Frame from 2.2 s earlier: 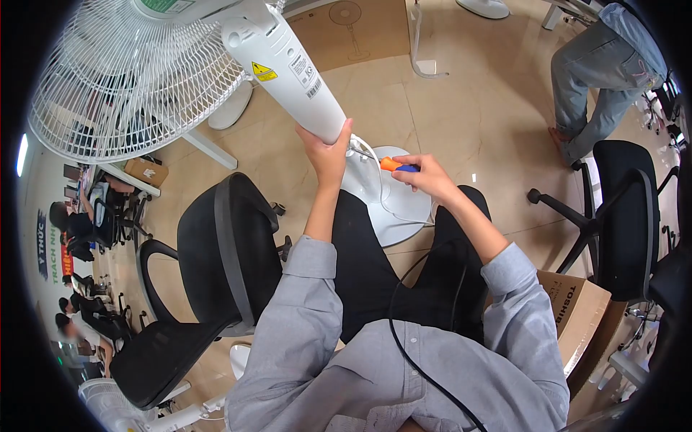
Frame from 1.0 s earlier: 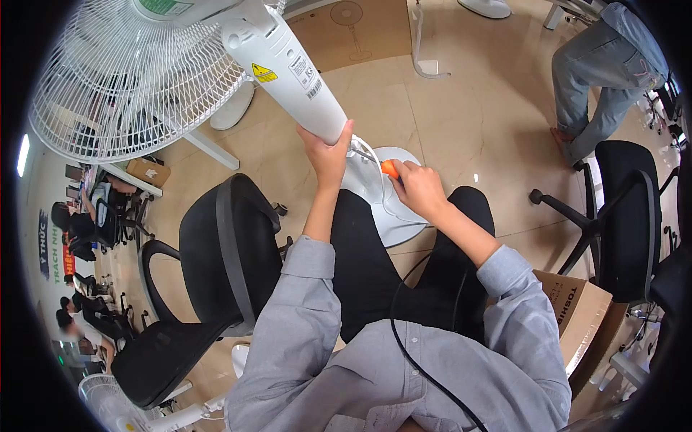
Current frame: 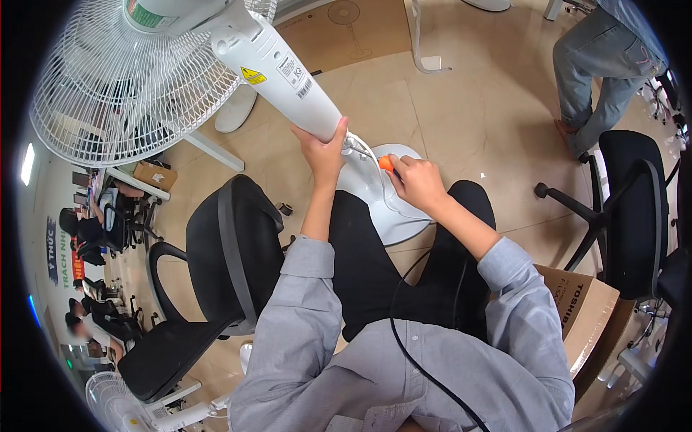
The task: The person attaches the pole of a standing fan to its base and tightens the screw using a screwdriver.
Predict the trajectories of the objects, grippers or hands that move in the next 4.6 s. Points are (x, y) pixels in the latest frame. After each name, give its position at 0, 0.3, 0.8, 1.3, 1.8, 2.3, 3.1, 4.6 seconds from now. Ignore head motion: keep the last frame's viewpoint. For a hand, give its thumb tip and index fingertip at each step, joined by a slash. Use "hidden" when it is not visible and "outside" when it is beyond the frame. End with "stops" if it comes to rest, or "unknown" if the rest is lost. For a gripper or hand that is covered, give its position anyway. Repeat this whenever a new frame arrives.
right hand: (389, 174)/(390, 157) (390, 171)/(391, 159) (390, 165)/(389, 171) (390, 174)/(392, 159) (392, 162)/(391, 174) (385, 163)/(396, 173) (388, 172)/(392, 171) (388, 166)/(394, 159)

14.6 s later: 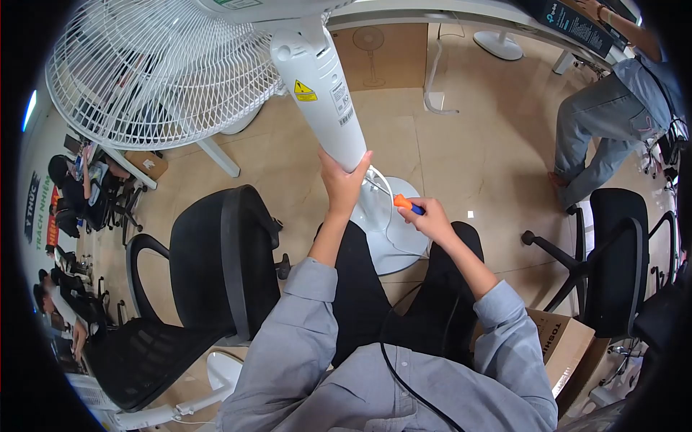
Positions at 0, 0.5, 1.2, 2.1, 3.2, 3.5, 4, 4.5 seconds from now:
right hand: (401, 211)/(402, 205) (407, 204)/(401, 199) (406, 212)/(401, 194) (406, 208)/(402, 201) (402, 212)/(400, 210) (406, 210)/(408, 198) (408, 199)/(399, 205) (404, 207)/(405, 191)

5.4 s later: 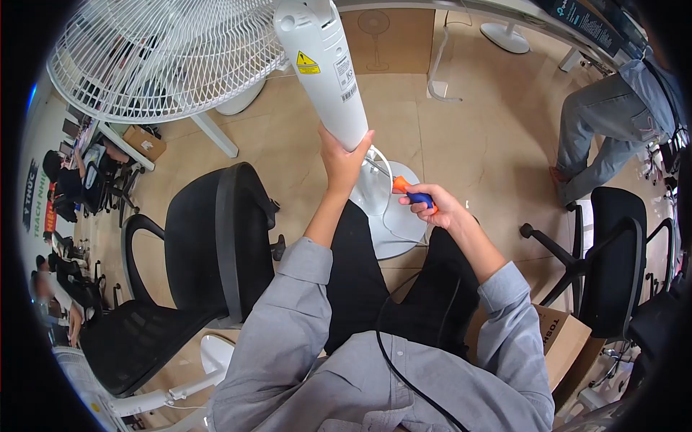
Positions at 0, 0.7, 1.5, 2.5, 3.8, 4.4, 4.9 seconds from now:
left hand: (372, 133)/(336, 113) (373, 133)/(335, 114) (372, 133)/(335, 114) (372, 133)/(335, 114) (372, 133)/(335, 114) (399, 189)/(392, 190) (406, 179)/(394, 177)
right hand: (408, 188)/(399, 191) (411, 194)/(405, 173) (408, 192)/(406, 176) (404, 189)/(406, 175) (408, 189)/(398, 174) (401, 190)/(406, 180) (409, 197)/(415, 179)

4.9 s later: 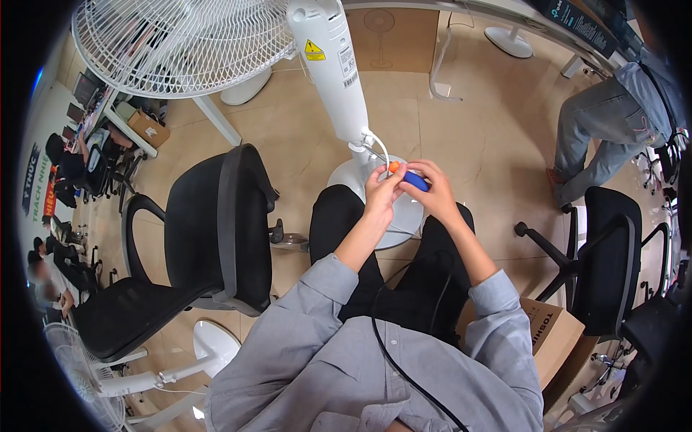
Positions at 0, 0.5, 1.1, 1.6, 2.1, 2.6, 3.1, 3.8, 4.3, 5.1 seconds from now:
left hand: (402, 165)/(391, 164) (381, 173)/(377, 165) (363, 89)/(354, 69) (364, 87)/(358, 73) (364, 84)/(359, 69) stops
right hand: (405, 181)/(411, 166) (413, 172)/(411, 187) (416, 167)/(400, 179) (405, 179)/(409, 174) (414, 177)/(406, 186) (415, 170)/(405, 172) (404, 183)/(410, 165) (408, 182)/(405, 169) (413, 166)/(404, 180) (410, 181)/(407, 171)

